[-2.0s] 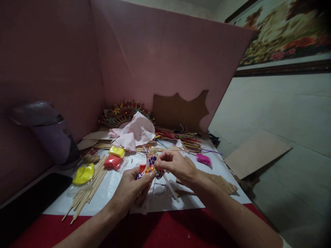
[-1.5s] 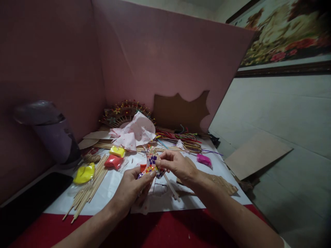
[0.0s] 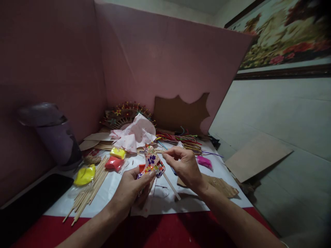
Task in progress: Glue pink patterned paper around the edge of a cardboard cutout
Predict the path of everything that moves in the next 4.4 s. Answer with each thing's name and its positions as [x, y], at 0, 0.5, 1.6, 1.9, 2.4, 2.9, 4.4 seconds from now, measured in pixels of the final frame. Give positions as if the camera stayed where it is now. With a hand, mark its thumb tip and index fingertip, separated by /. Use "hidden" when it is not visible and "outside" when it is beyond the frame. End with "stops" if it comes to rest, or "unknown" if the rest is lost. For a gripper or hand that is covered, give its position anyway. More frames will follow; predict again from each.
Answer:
floral hot glue gun: [152, 165] [153, 166] [142, 155] [147, 157] [156, 162] [155, 165] [156, 174]
left hand: [156, 170]/[152, 181] [158, 173]/[156, 179] [147, 162]/[149, 167] [151, 166]/[153, 162] [155, 170]/[157, 169] [149, 164]/[150, 171] [149, 167]/[153, 177]
right hand: [164, 155]/[163, 161] [158, 162]/[161, 161] [157, 164]/[157, 182] [148, 169]/[143, 172] [150, 168]/[146, 171] [147, 170]/[143, 172] [150, 178]/[144, 187]

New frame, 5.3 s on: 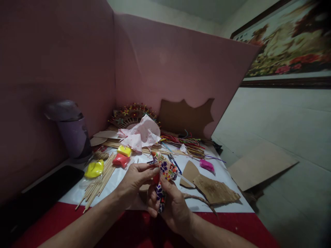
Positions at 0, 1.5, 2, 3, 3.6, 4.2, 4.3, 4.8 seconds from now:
floral hot glue gun: [165, 172] [166, 174] [167, 178] [164, 178] [163, 177] [166, 175] [165, 176] [164, 179]
left hand: [161, 168]/[162, 172] [163, 170]/[167, 175] [163, 171]/[163, 182] [160, 168]/[163, 183] [161, 168]/[161, 182] [164, 170]/[164, 180] [163, 170]/[162, 181] [162, 167]/[160, 182]
right hand: [164, 173]/[154, 188] [160, 177]/[152, 182] [155, 188]/[148, 180] [149, 188]/[146, 180] [150, 187]/[145, 181] [155, 183]/[150, 183] [154, 184]/[147, 187] [149, 187]/[142, 193]

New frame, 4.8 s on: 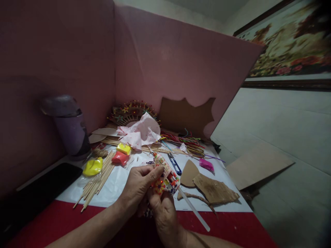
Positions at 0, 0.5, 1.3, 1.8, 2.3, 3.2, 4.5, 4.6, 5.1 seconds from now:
floral hot glue gun: [164, 178] [163, 178] [165, 177] [162, 177] [167, 171] [166, 171] [161, 176] [161, 175] [166, 171]
left hand: [163, 166]/[160, 181] [163, 164]/[162, 179] [167, 170]/[163, 183] [164, 165]/[164, 179] [165, 169]/[166, 179] [164, 170]/[163, 179] [159, 160]/[160, 179] [157, 159]/[161, 180] [162, 166]/[162, 175]
right hand: [150, 186]/[142, 193] [150, 184]/[145, 180] [151, 186]/[141, 198] [150, 184]/[142, 195] [156, 180]/[152, 192] [155, 183]/[154, 195] [146, 189]/[142, 213] [148, 187]/[143, 213] [154, 185]/[150, 203]

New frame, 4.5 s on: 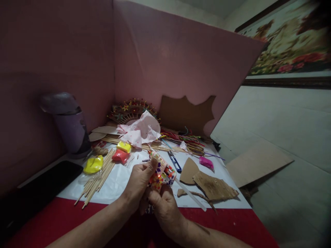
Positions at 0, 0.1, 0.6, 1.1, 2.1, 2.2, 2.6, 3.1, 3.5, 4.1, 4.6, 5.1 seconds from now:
floral hot glue gun: [161, 174] [161, 172] [166, 169] [167, 170] [167, 170] [166, 170] [166, 169] [176, 162] [182, 159] [180, 159] [180, 158] [188, 156]
left hand: [159, 157]/[161, 176] [157, 156]/[161, 177] [162, 163]/[163, 172] [163, 164]/[165, 175] [163, 166]/[166, 170] [164, 166]/[166, 170] [164, 162]/[164, 174] [174, 159]/[169, 169] [182, 151]/[176, 164] [162, 154]/[164, 156] [181, 198]/[175, 214] outside
right hand: [147, 186]/[142, 209] [148, 184]/[144, 209] [154, 182]/[150, 200] [153, 182]/[145, 194] [155, 182]/[147, 192] [155, 183]/[145, 191] [153, 180]/[147, 190] [166, 171]/[163, 168] [171, 166]/[168, 163] [172, 163]/[170, 170] [173, 163]/[171, 167] [181, 159]/[177, 165]

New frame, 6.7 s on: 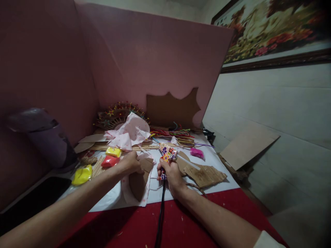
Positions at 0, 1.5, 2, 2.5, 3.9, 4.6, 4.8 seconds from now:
floral hot glue gun: [167, 155] [224, 172] [215, 166] [215, 161] [249, 169] [235, 167] [229, 168]
semicircular cardboard cutout with pink paper: [141, 178] [133, 167] [138, 177] [138, 181] [137, 178] stops
creased cardboard scrap: [205, 175] [205, 175] [205, 175] [205, 175] [193, 163] [195, 159] [191, 166]
left hand: [145, 156]/[143, 154] [135, 161]/[134, 155] [144, 167]/[142, 164] [147, 171]/[145, 167] [186, 151]/[189, 150] [183, 165]/[181, 162] [187, 173]/[185, 166]
right hand: [159, 158]/[160, 165] [216, 173]/[210, 177] [215, 164]/[212, 169] [209, 167]/[211, 166] [239, 173]/[232, 177] [211, 165]/[213, 163] [204, 166]/[208, 165]

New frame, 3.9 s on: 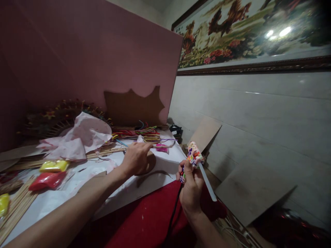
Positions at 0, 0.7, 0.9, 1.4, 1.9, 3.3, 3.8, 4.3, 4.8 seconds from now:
floral hot glue gun: [194, 156] [182, 158] [178, 159] [172, 165] [170, 167] [198, 164] [181, 160] stops
creased cardboard scrap: [148, 161] [131, 160] [129, 168] [128, 167] [122, 176] [173, 151] [155, 158] [155, 160] [144, 156]
thin pink paper strip: hidden hidden hidden hidden hidden [116, 152] [128, 80] hidden hidden
left hand: [147, 150]/[152, 149] [138, 166]/[138, 163] [141, 174]/[141, 167] [139, 170]/[143, 159] [135, 162]/[138, 155] [122, 160]/[117, 163] [131, 103]/[131, 105] [152, 139]/[157, 145] [141, 155]/[138, 155]
right hand: [187, 162]/[184, 166] [164, 160]/[168, 157] [158, 162]/[163, 160] [154, 171]/[159, 165] [155, 170]/[159, 167] [183, 159]/[189, 161] [169, 160]/[173, 163] stops

